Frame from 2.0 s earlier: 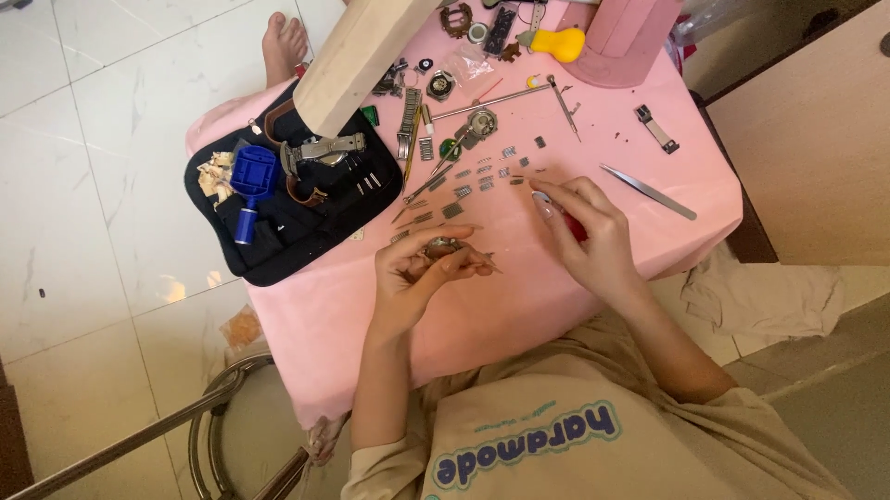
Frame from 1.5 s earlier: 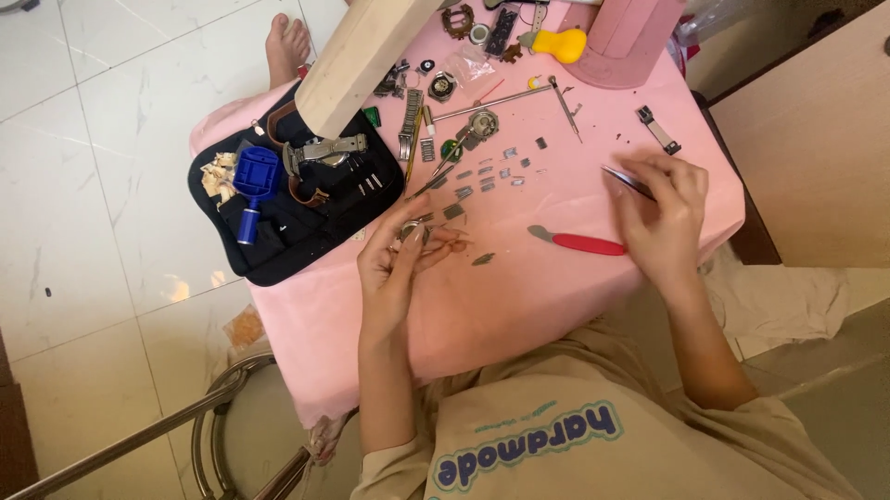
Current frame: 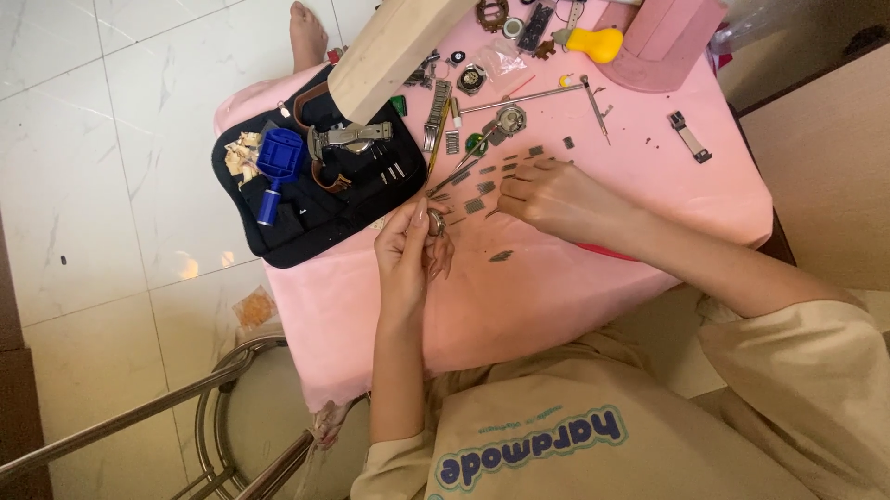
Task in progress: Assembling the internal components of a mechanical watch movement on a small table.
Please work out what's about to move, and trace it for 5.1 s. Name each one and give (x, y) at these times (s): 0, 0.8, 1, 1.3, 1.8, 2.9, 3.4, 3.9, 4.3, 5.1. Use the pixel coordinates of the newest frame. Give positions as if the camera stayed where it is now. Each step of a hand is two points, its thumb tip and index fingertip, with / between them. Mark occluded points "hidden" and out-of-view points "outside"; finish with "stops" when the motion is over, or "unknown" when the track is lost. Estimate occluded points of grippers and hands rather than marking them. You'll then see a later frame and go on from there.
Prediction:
left hand: (418, 207)/(441, 207) (424, 217)/(429, 207) (428, 218)/(430, 208) (428, 219)/(431, 209) (428, 222)/(432, 212) (432, 221)/(447, 207) (431, 220)/(447, 207) (429, 222)/(447, 209) (420, 228)/(437, 210) (421, 228)/(434, 217)
right hand: (501, 193)/(517, 204) (483, 231)/(482, 228) (477, 233)/(479, 233) (476, 232)/(480, 231) (476, 232)/(479, 230) (481, 230)/(483, 231) (480, 228)/(485, 232) (480, 230)/(486, 230) (470, 218)/(464, 209) (467, 223)/(459, 219)

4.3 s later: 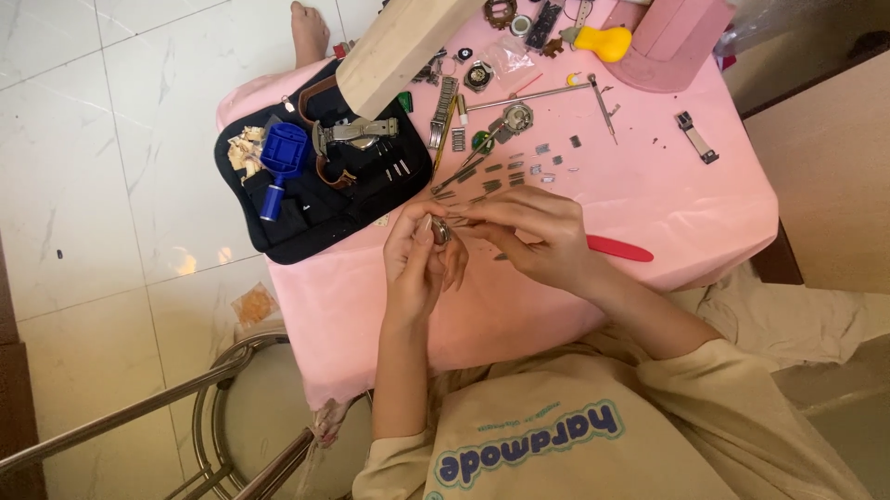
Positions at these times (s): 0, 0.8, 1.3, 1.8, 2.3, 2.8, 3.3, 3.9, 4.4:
silver watch case: (439, 231) (440, 232) (440, 230) (446, 228) (442, 227) (410, 225) (408, 223) (413, 219) (428, 217)
left hand: (422, 228)/(439, 210) (423, 228)/(436, 217) (426, 226)/(436, 217) (432, 224)/(440, 216) (426, 221)/(438, 210) (392, 221)/(407, 207) (389, 219)/(402, 205) (399, 216)/(407, 197) (426, 216)/(434, 201)
right hand: (474, 219)/(468, 210) (470, 223)/(463, 219) (470, 217)/(462, 217) (474, 217)/(462, 217) (481, 210)/(471, 209) (515, 184)/(515, 181) (496, 160)/(500, 173) (490, 161)/(495, 169) (476, 222)/(480, 220)

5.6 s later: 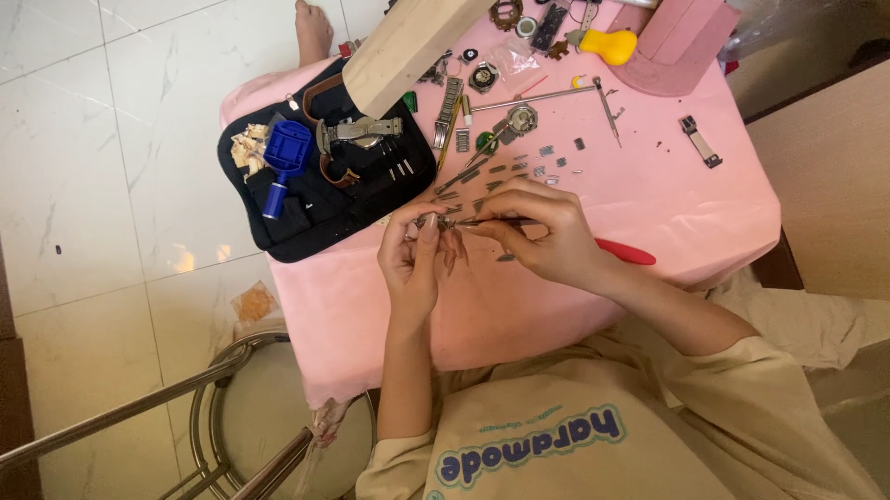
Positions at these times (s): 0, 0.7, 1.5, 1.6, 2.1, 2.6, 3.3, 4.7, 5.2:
silver watch case: (437, 222) (436, 223) (434, 225) (433, 225) (434, 225) (435, 225) (436, 223) (435, 215) (473, 229)
metal tweezers: (505, 219) (504, 219) (505, 221) (505, 221) (505, 220) (503, 222) (504, 221) (514, 215) (539, 247)
left hand: (430, 223)/(440, 209) (430, 223)/(440, 210) (437, 224)/(442, 211) (437, 224)/(443, 210) (437, 223)/(442, 208) (434, 222)/(442, 208) (431, 221)/(439, 207) (427, 214)/(435, 194) (472, 226)/(479, 203)
right hand: (475, 220)/(482, 221) (480, 219)/(486, 219) (482, 217)/(487, 220) (482, 217)/(487, 220) (480, 217)/(486, 222) (478, 218)/(484, 223) (478, 219)/(484, 217) (478, 218)/(480, 199) (496, 237)/(485, 219)

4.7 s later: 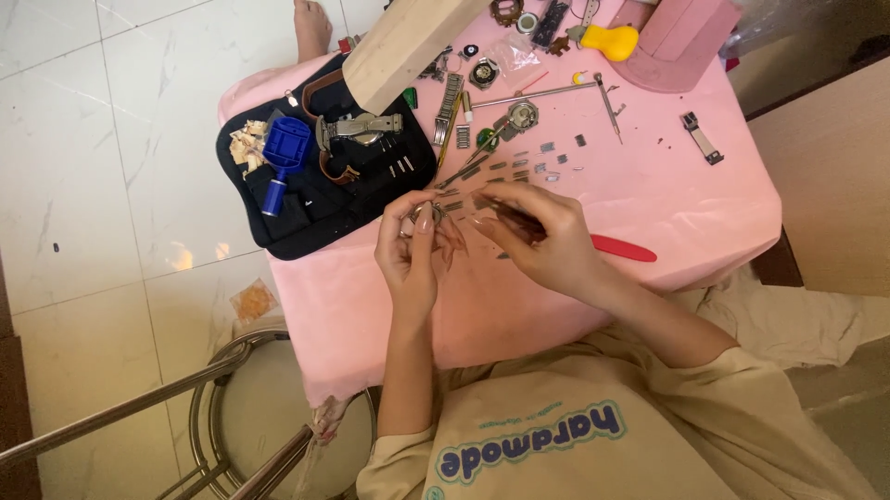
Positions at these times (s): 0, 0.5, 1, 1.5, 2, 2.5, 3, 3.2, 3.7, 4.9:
silver watch case: (432, 214) (470, 228) (470, 235) (472, 240) (469, 243) (470, 246) (466, 249) (466, 251) (466, 253) (465, 259)
metal tweezers: (512, 214) (536, 246) (533, 258) (531, 263) (531, 259) (527, 263) (526, 265) (525, 265) (524, 273) (515, 278)
left hand: (424, 213)/(432, 193) (469, 225)/(476, 201) (469, 235)/(474, 212) (471, 236)/(472, 212) (470, 240)/(476, 216) (471, 242)/(475, 219) (467, 246)/(471, 225) (469, 248)/(473, 227) (466, 250)/(471, 228) (456, 257)/(468, 238)
right hand: (475, 216)/(478, 198) (494, 236)/(483, 217) (501, 246)/(486, 228) (498, 246)/(488, 228) (503, 249)/(487, 232) (498, 254)/(486, 242) (492, 259)/(479, 243) (496, 258)/(482, 243) (495, 258)/(479, 246) (488, 270)/(475, 267)

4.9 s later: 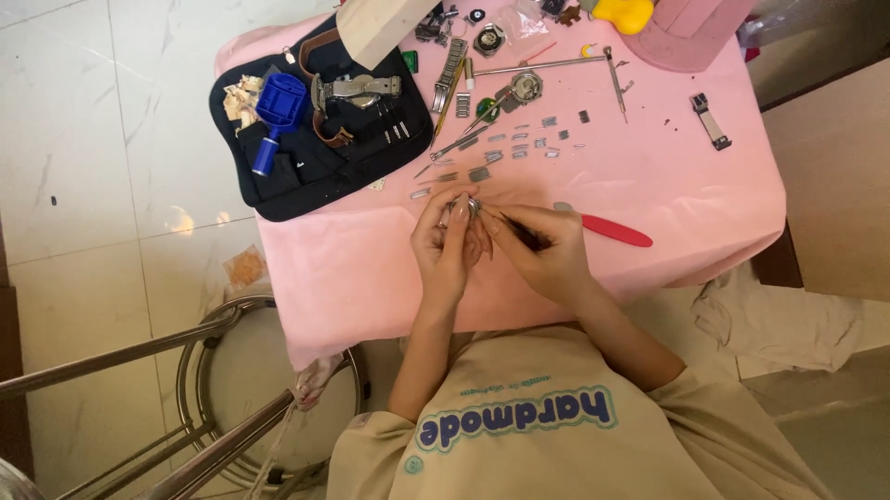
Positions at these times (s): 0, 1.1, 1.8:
left hand: (459, 206)/(473, 187) (450, 216)/(462, 202) (448, 216)/(467, 201)

